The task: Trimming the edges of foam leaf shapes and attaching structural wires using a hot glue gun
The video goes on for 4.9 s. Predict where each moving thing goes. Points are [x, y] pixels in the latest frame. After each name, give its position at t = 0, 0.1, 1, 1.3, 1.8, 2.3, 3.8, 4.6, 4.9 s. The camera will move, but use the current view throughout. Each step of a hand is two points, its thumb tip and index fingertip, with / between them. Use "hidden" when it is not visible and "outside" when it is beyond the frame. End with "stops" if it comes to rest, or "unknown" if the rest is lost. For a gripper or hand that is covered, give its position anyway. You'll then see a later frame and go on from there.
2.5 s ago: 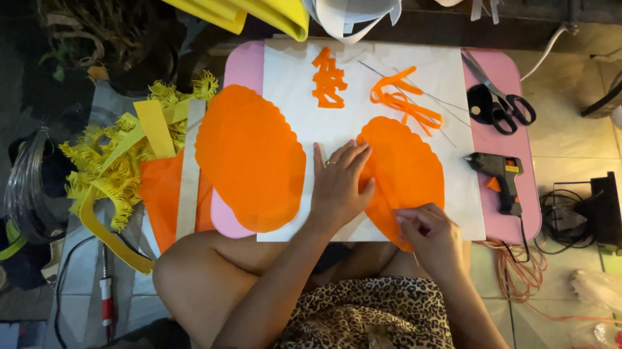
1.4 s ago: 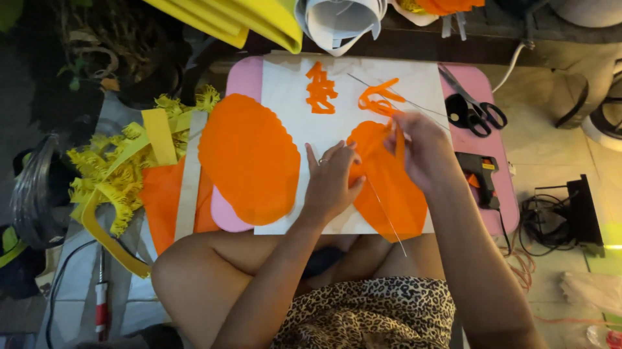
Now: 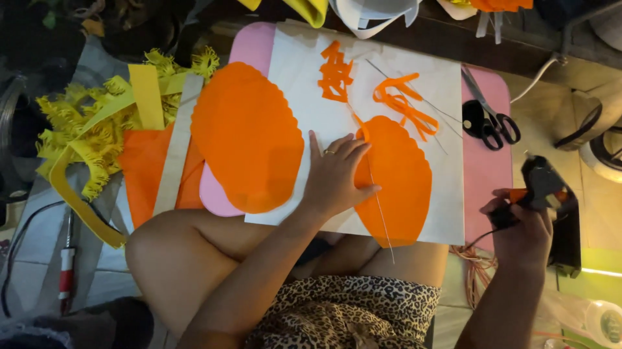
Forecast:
black hot glue gun: [540, 184] [510, 178] [408, 156] [408, 158] [410, 161] [407, 162] [408, 166] [447, 175] [499, 177]
left hand: [379, 187]/[369, 145] [378, 188]/[368, 144] [377, 188]/[367, 144] [376, 188]/[367, 144] [375, 189]/[366, 144] [376, 189]/[365, 144] [377, 188]/[366, 143] [383, 186]/[371, 142] [386, 173]/[382, 149]
right hand: [514, 209]/[511, 196] [494, 196]/[486, 186] [393, 163]/[409, 165] [396, 167]/[411, 165] [398, 170]/[412, 170] [398, 172]/[412, 171] [397, 175]/[420, 167] [438, 186]/[437, 191] [493, 195]/[489, 191]

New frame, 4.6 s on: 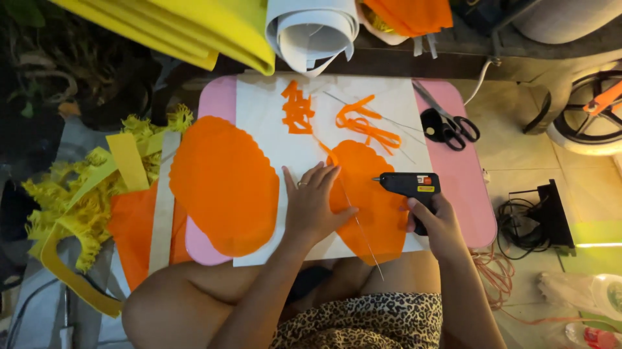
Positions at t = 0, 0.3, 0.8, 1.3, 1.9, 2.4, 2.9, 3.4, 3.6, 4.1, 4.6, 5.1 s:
black hot glue gun: [413, 186] [463, 178] [506, 178] [504, 178] [512, 179] [508, 181] [509, 179] [506, 190] [504, 199] [496, 203] [503, 206] [493, 206]
long translucent glue stick: [418, 46] [418, 46] [418, 46] [435, 35] [468, 70] [450, 156] [435, 232] [417, 315] [447, 295] [453, 292] [447, 289] [440, 290]
left hand: [356, 209]/[338, 169] [355, 196]/[347, 175] [426, 149]/[428, 143] [448, 49]/[451, 42] [486, 113]/[482, 113] unknown
right hand: [408, 198]/[409, 203] [463, 196]/[459, 192] [498, 190]/[498, 184] [495, 188]/[491, 185] [502, 188]/[495, 184] [500, 192]/[498, 188] [501, 191]/[499, 190] [496, 205]/[512, 195] [487, 216]/[525, 198] [483, 225]/[517, 207] [488, 228]/[526, 213] [480, 228]/[511, 214]

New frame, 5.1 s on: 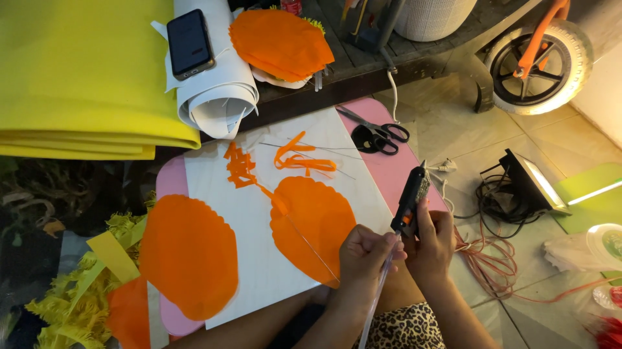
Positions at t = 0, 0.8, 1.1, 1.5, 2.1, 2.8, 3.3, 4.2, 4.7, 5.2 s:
black hot glue gun: [411, 199] [416, 200] [417, 202] [415, 203] [410, 200] [395, 211] [387, 202] [312, 202] stops
long translucent glue stick: [377, 296] [374, 290] [373, 288] [373, 289] [373, 279] [370, 299] [419, 268] [376, 172] [372, 171] [369, 170]
left hand: [394, 233]/[384, 243] [394, 247]/[380, 244] [392, 249]/[381, 241] [391, 250]/[379, 242] [383, 246]/[370, 245] [375, 253]/[361, 248] [309, 246]/[309, 243] [299, 273]/[298, 250] stops
right hand: [411, 222]/[424, 202] [418, 223]/[424, 205] [420, 223]/[426, 206] [415, 222]/[424, 207] [416, 222]/[417, 205] [404, 236]/[400, 218] [387, 228]/[393, 211] [312, 211]/[324, 206] [312, 210]/[322, 207] [309, 212]/[319, 208]

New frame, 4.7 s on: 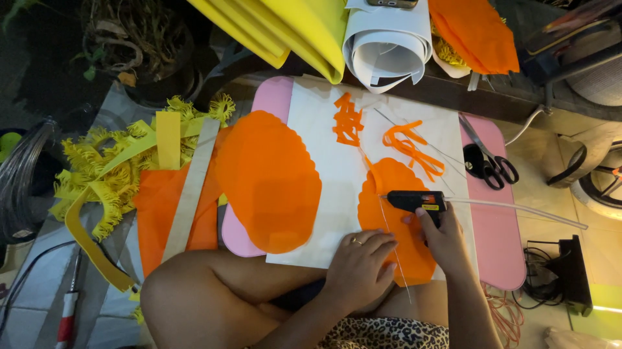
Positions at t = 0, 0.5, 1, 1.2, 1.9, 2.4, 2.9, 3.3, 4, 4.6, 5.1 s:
black hot glue gun: [421, 203] [420, 203] [420, 206] [422, 210] [414, 202] [418, 206] [422, 216] [423, 207] [423, 218] stops
long translucent glue stick: [517, 207] [517, 204] [518, 206] [519, 209] [512, 200] [515, 202] [520, 211] [524, 213] [523, 219] [521, 216] [519, 215]
right hand: [420, 208]/[425, 208] [418, 210]/[424, 209] [419, 214]/[425, 214] [420, 218]/[426, 217] [414, 209]/[420, 210] [418, 213]/[423, 215] [422, 225]/[428, 225] [422, 215]/[428, 216] [422, 227]/[428, 229] [423, 223]/[429, 225] [422, 225]/[428, 223]

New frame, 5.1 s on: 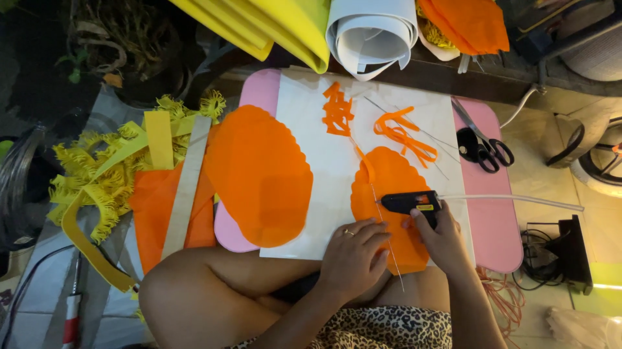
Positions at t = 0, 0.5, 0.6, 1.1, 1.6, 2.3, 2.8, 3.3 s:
black hot glue gun: [415, 204] [416, 205] [417, 206] [415, 207] [419, 208] [510, 206] [489, 201] [471, 196]
long translucent glue stick: [511, 197] [516, 198] [517, 199] [512, 197] [517, 200] [569, 234] [546, 223] [553, 225]
right hand: [415, 211]/[421, 210] [416, 213]/[425, 212] [417, 214]/[427, 213] [416, 213]/[422, 211] [420, 215]/[424, 212] [508, 215]/[501, 232] [490, 207]/[502, 239] [483, 196]/[480, 201]

